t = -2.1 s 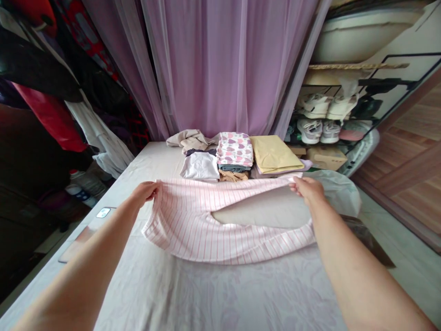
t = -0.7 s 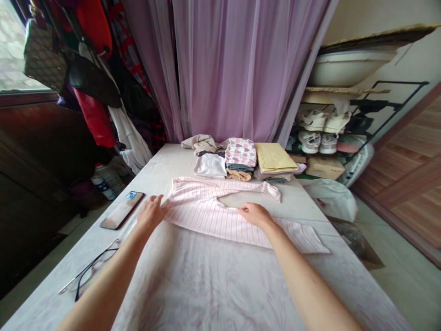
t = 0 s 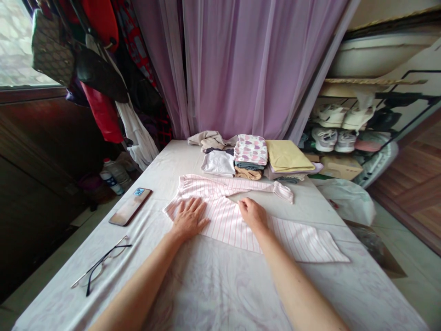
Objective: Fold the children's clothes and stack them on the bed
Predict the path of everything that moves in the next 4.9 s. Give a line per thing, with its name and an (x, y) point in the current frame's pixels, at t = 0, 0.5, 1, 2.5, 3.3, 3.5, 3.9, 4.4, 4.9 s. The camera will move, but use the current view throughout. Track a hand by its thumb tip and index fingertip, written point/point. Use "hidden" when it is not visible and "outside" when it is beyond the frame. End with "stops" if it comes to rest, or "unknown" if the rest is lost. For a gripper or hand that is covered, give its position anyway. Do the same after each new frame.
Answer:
pink striped children's pants: (228, 220) (230, 218) (232, 218) (232, 220) (241, 225) (235, 222) (227, 221) (214, 223) (204, 223)
left hand: (208, 219)/(206, 204) (208, 218)/(205, 203) (207, 217)/(205, 203) (218, 221)/(219, 217) (238, 225)/(235, 208) (217, 219)/(216, 206) (173, 204)/(170, 201) (174, 207)/(172, 211) (160, 206)/(159, 198)
right hand: (240, 202)/(241, 205) (282, 212)/(285, 222) (323, 225)/(326, 231) (256, 238)/(250, 230) (297, 240)/(297, 227) (300, 240)/(299, 229) (248, 204)/(243, 201) (185, 181)/(185, 174) (177, 174)/(176, 172)

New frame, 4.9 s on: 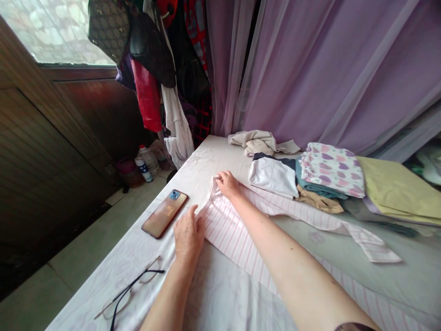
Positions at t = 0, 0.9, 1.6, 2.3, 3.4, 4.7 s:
pink striped children's pants: (244, 248) (266, 243) (263, 240) (267, 246) (263, 244) (263, 244)
left hand: (197, 219)/(197, 207) (220, 229)/(220, 216) (218, 226)/(218, 214) (219, 227)/(217, 216) (275, 258)/(262, 229) (232, 215)/(231, 211)
right hand: (218, 179)/(215, 175) (309, 219)/(304, 210) (397, 249)/(374, 231) outside (391, 300)/(380, 274) (403, 287)/(386, 267)

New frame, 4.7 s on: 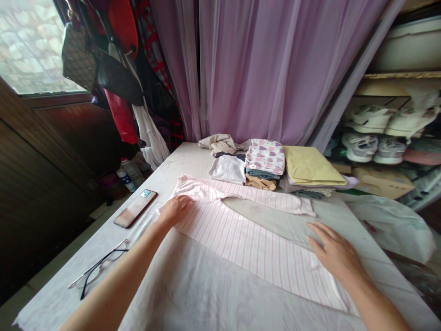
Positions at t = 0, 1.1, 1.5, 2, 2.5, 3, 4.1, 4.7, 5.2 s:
pink striped children's pants: (227, 228) (235, 227) (238, 229) (234, 232) (233, 232) (235, 234) (240, 218) (242, 216) (242, 214)
left hand: (191, 203)/(193, 201) (171, 190)/(173, 188) (163, 208)/(168, 204) (162, 216)/(166, 213) (163, 216)/(164, 214) (159, 210)/(163, 209) (183, 191)/(178, 185) (181, 193)/(178, 188) (179, 194)/(175, 187)
right hand: (309, 235)/(305, 225) (341, 238)/(334, 233) (362, 268)/(351, 257) (355, 281)/(341, 272) (358, 295)/(346, 292) (362, 292)/(347, 290) unknown

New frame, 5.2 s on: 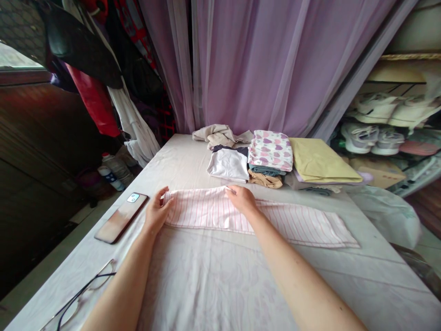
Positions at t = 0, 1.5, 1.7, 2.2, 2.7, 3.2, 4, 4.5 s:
left hand: (174, 198)/(168, 189) (184, 223)/(186, 220) (184, 224)/(186, 222) (186, 227)/(191, 219) (207, 239)/(211, 219) (207, 236)/(205, 214) (194, 227)/(193, 211) (190, 224)/(190, 224)
right hand: (227, 190)/(225, 191) (230, 227)/(227, 228) (230, 229)/(226, 230) (231, 227)/(228, 229) (240, 197)/(238, 195) (235, 193)/(238, 193) (232, 226)/(228, 226) (230, 225)/(229, 227)

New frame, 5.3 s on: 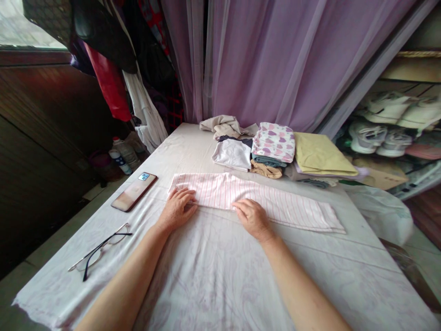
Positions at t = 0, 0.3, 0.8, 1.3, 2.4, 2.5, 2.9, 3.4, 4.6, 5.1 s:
left hand: (195, 206)/(196, 202) (201, 208)/(206, 200) (241, 208)/(239, 209) (240, 209)/(238, 211) (242, 215)/(243, 199) (242, 215)/(243, 199) (241, 215)/(243, 200) (242, 215)/(243, 202) (232, 189)/(230, 180) (228, 176)/(228, 176)
right hand: (239, 207)/(232, 206) (268, 212)/(262, 210) (271, 214)/(266, 216) (273, 218)/(270, 221) (339, 220)/(338, 223) (344, 219)/(344, 222) (346, 225)/(345, 223) (345, 221)/(343, 215) (295, 212)/(295, 201) (295, 212)/(295, 201)

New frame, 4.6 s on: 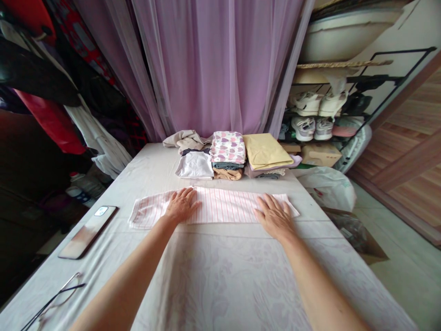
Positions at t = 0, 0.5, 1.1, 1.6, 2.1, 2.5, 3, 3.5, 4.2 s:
left hand: (198, 202)/(197, 193) (193, 190)/(195, 190) (194, 192)/(196, 189) (195, 184)/(194, 186) (209, 207)/(207, 194) stops
right hand: (258, 209)/(257, 199) (258, 209)/(257, 199) (258, 209)/(257, 199) (257, 209)/(257, 198) (275, 203)/(271, 195) (283, 201)/(290, 206) (280, 196)/(286, 194) (287, 196)/(293, 198) (265, 204)/(264, 195)

